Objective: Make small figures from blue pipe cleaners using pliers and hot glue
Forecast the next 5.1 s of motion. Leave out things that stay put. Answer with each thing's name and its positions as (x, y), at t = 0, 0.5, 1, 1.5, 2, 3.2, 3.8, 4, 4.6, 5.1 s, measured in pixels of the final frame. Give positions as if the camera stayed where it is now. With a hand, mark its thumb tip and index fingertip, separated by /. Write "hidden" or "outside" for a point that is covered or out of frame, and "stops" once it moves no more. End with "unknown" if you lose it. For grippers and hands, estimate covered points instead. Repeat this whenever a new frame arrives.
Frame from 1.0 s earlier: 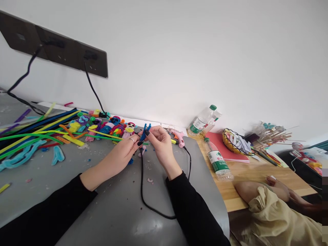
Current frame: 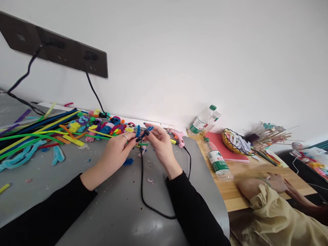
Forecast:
left hand: (136, 138)/(138, 138) (134, 137)/(135, 144) (135, 139)/(133, 148) (137, 139)/(139, 145) (138, 139)/(141, 143) (134, 137)/(138, 136) (133, 137)/(138, 134) (134, 137)/(137, 135) (134, 139)/(141, 134) (130, 138)/(141, 135)
right hand: (145, 131)/(143, 126) (143, 133)/(145, 136) (144, 134)/(144, 136) (146, 133)/(145, 135) (144, 134)/(141, 132) (149, 131)/(149, 133) (149, 130)/(149, 133) (149, 130)/(149, 132) (146, 131)/(145, 134) (146, 131)/(146, 135)

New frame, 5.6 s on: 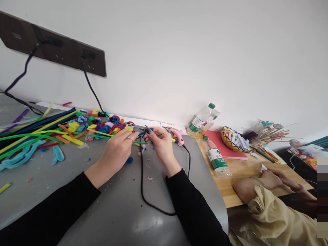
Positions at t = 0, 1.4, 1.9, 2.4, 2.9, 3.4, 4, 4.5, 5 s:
bent blue pipe cleaner: (142, 134) (138, 131) (134, 133) (136, 134) (140, 141) (132, 136) (132, 135) (133, 137) (134, 143)
left hand: (130, 136)/(141, 133) (135, 134)/(135, 131) (130, 129)/(130, 127) (138, 133)/(140, 134) (136, 141)/(142, 133) (129, 128)/(129, 127) (125, 125)/(120, 139) (124, 129)/(126, 133) (128, 133)/(128, 134)
right hand: (146, 130)/(146, 133) (144, 132)/(148, 135) (146, 133)/(149, 133) (149, 127)/(146, 127) (150, 126)/(154, 135) (144, 131)/(150, 135) (143, 131)/(148, 137) (170, 124)/(171, 121) (180, 137)/(178, 139)

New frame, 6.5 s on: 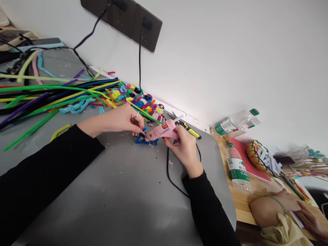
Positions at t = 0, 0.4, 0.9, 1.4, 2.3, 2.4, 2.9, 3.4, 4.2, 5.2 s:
pink hot glue gun: (163, 131) (161, 131) (161, 131) (161, 131) (163, 132) (163, 133) (166, 132) (167, 132) (170, 132) (172, 132)
right hand: (168, 136)/(171, 135) (166, 136)/(169, 135) (166, 136)/(168, 133) (166, 137)/(169, 136) (168, 137)/(170, 135) (169, 137)/(170, 134) (172, 136)/(173, 134) (173, 137)/(173, 133) (178, 137)/(176, 134) (181, 137)/(179, 139)

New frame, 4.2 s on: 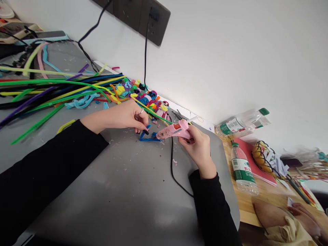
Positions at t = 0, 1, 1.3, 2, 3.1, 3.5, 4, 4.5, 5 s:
pink hot glue gun: (175, 131) (177, 130) (178, 130) (180, 130) (182, 131) (182, 132) (212, 120) (206, 128) (207, 131)
left hand: (147, 129)/(142, 131) (147, 131)/(141, 132) (147, 130)/(142, 132) (147, 130)/(142, 132) (147, 130)/(141, 132) (147, 130)/(141, 132) (148, 131)/(141, 132) (150, 134)/(142, 135) (148, 137)/(139, 136)
right hand: (183, 135)/(181, 132) (186, 135)/(184, 137) (188, 136)/(187, 139) (190, 137)/(192, 141) (192, 137)/(194, 141) (192, 137)/(195, 142) (207, 128)/(213, 134) (210, 130)/(212, 129) (185, 141)/(192, 127)

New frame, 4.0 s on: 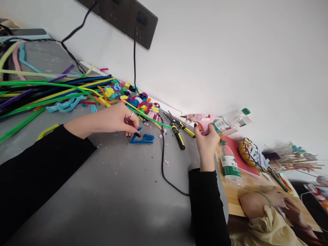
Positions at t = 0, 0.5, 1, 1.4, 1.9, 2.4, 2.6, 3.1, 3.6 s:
bent blue pipe cleaner: (135, 141) (136, 147) (135, 146) (134, 148) (134, 151) (147, 150) (146, 150) (147, 149) (144, 150)
pink hot glue gun: (201, 120) (197, 128) (197, 131) stops
black and yellow pliers: (177, 128) (177, 128) (177, 128) (180, 136) (187, 190) (157, 190) (155, 189) (155, 190) (155, 186)
left hand: (139, 133)/(132, 135) (141, 137)/(133, 138) (139, 139)/(130, 139) (139, 141)/(130, 140) (143, 147)/(136, 147) (148, 148)/(144, 152) (149, 147)/(146, 152) (147, 146)/(145, 152) (139, 147)/(142, 151)
right hand: (197, 128)/(203, 134) (200, 130)/(202, 129) (177, 142)/(183, 127) (184, 152)/(188, 144) (179, 207)/(181, 189) (148, 206)/(154, 192) (146, 203)/(152, 194) (146, 201)/(154, 197) (145, 197)/(155, 195)

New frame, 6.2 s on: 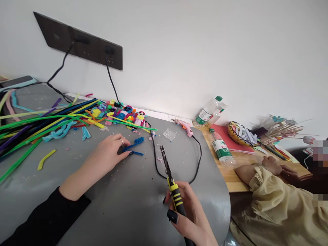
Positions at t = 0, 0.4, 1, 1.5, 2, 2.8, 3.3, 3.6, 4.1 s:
bent blue pipe cleaner: (129, 150) (131, 149) (128, 150) (128, 157) (132, 165) (135, 170) (137, 167) (138, 164) (132, 163)
black and yellow pliers: (174, 190) (174, 191) (167, 199) (156, 201) (158, 198) (159, 197) (160, 191) (158, 191) (150, 199)
left hand: (131, 148)/(130, 147) (130, 149)/(129, 148) (126, 151)/(124, 152) (121, 163)/(121, 159) (128, 168)/(126, 168) (130, 169)/(131, 166) (120, 168)/(117, 155) (131, 177)/(124, 164) (129, 168)/(129, 157)
right hand: (171, 209)/(169, 192) (171, 212)/(167, 193) (161, 224)/(162, 199) (153, 239)/(159, 191) (156, 235)/(157, 188) (160, 227)/(159, 194) (158, 216)/(160, 190) (149, 212)/(154, 193) (137, 219)/(147, 200)

